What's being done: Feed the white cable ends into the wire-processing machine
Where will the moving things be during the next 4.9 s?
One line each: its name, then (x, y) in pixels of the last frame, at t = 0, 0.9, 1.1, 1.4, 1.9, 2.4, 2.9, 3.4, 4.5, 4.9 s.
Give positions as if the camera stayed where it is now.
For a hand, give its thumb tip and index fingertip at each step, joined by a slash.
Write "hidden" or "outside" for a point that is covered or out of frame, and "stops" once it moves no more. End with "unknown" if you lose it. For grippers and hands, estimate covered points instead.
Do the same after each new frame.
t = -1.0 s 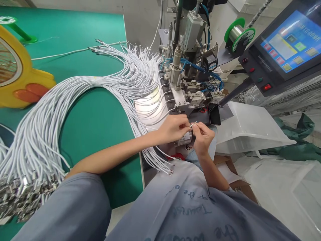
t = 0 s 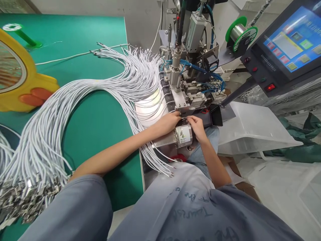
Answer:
white cable: (183, 118) (183, 118) (183, 118) (182, 118) (175, 116) (169, 114) (169, 114) (169, 114) hidden hidden
white cable: hidden hidden hidden hidden hidden (152, 135) (194, 130) (193, 127) (183, 118) (183, 118)
left hand: (177, 119)/(178, 123) (176, 121)/(181, 121) (177, 122)/(181, 121) (172, 122)/(175, 123) (168, 120)/(169, 122) (194, 133)/(193, 132) (194, 128)/(192, 132) (189, 129)/(190, 133) (175, 121)/(176, 124) (175, 121)/(181, 120)
right hand: (187, 118)/(185, 119) (185, 117)/(185, 120) (184, 116)/(186, 120) (184, 116)/(187, 121) (189, 125)/(188, 130) (181, 146)/(179, 146) (196, 129)/(191, 128) (194, 126)/(191, 129) (188, 117)/(185, 118) (185, 117)/(185, 119)

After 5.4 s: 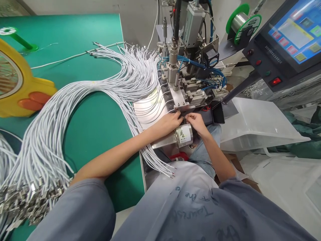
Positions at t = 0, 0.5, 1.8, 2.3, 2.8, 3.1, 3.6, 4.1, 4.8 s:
white cable: (184, 117) (182, 118) (169, 114) (169, 114) (169, 114) hidden hidden hidden hidden
white cable: hidden hidden (152, 143) (195, 129) (195, 126) (194, 126) (193, 125) (190, 123) (183, 119)
left hand: (177, 121)/(180, 119) (171, 122)/(172, 123) (197, 142)/(198, 139) (188, 129)/(190, 130) (191, 126)/(190, 131) (191, 126)/(189, 130) (187, 126)/(187, 129) (185, 124)/(186, 126) (179, 120)/(177, 122)
right hand: (184, 116)/(185, 118) (182, 115)/(187, 120) (177, 148)/(175, 147) (195, 127)/(193, 124) (192, 124)/(192, 118) (192, 124)/(189, 126) (191, 124)/(188, 127) (190, 120)/(187, 125) (186, 117)/(184, 118)

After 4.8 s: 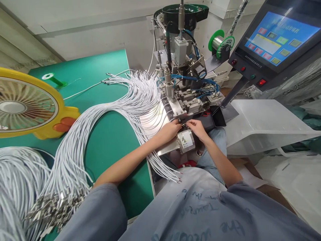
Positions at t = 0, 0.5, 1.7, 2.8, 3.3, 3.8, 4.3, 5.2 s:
white cable: (183, 125) (184, 124) (176, 125) (169, 123) (169, 123) hidden hidden hidden
white cable: hidden hidden hidden (189, 137) (189, 130) (188, 129) (187, 128) (184, 124)
left hand: (180, 127)/(179, 129) (177, 127)/(182, 126) (169, 129)/(170, 131) (191, 137)/(191, 139) (187, 131)/(191, 132) (186, 131)/(188, 134) (181, 129)/(184, 130) (179, 127)/(181, 126)
right hand: (186, 123)/(185, 125) (185, 124)/(185, 125) (194, 125)/(193, 130) (191, 136)/(190, 135) (190, 129)/(188, 130) (189, 128)/(186, 129) (188, 125)/(187, 131) (186, 124)/(185, 125)

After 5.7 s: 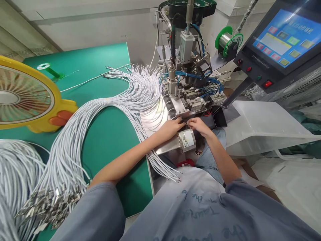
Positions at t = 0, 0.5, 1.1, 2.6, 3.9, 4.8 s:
white cable: (185, 123) (185, 124) (177, 123) (172, 120) hidden hidden
white cable: hidden hidden hidden (195, 132) (193, 129) (186, 123)
left hand: (178, 126)/(184, 124) (179, 127)/(182, 125) (171, 125)/(172, 128) (194, 132)/(196, 132) (191, 132)/(192, 137) (180, 126)/(179, 128)
right hand: (186, 124)/(187, 125) (185, 121)/(187, 124) (195, 125)/(195, 131) (198, 131)/(196, 130) (195, 128)/(192, 130) (189, 123)/(188, 124)

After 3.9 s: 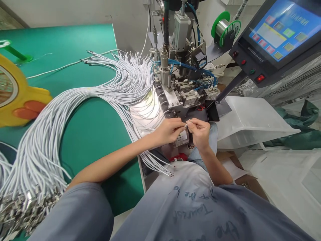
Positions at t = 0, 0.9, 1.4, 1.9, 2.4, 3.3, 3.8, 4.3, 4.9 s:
white cable: (187, 123) (179, 117) (179, 117) (178, 117) (179, 117) (179, 117) (170, 117) (169, 113) (162, 116)
left hand: (184, 127)/(185, 131) (172, 120)/(172, 123) (171, 120)/(177, 119) (172, 121)/(177, 119) (172, 121)/(177, 119) (171, 121)/(175, 120) (163, 118)/(164, 120) (163, 117)/(165, 119) (192, 137)/(191, 133)
right hand: (188, 122)/(185, 124) (183, 117)/(181, 118) (180, 116)/(180, 119) (180, 116)/(181, 119) (180, 117)/(181, 118) (178, 115)/(182, 119) (182, 129)/(180, 134) (152, 157)/(153, 160) (174, 145)/(170, 146)

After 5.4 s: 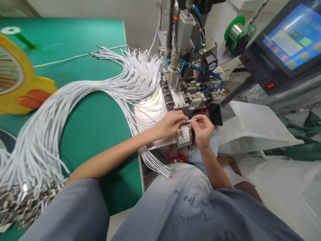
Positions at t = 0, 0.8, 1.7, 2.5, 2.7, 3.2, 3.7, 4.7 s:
white cable: (190, 120) (190, 120) (187, 121) (184, 118) (184, 119) (184, 119) (180, 120) (169, 115)
left hand: (185, 121)/(189, 124) (187, 121)/(189, 123) (184, 122)/(184, 125) (178, 122)/(181, 123) (178, 122)/(181, 123) (178, 123)/(181, 123) (171, 124)/(172, 128) (196, 135)/(197, 129)
right hand: (192, 121)/(194, 120) (192, 119)/(190, 121) (190, 118)/(189, 126) (186, 118)/(186, 120) (186, 119)/(186, 121) (186, 118)/(185, 120) (184, 116)/(188, 122) (186, 140)/(188, 142)

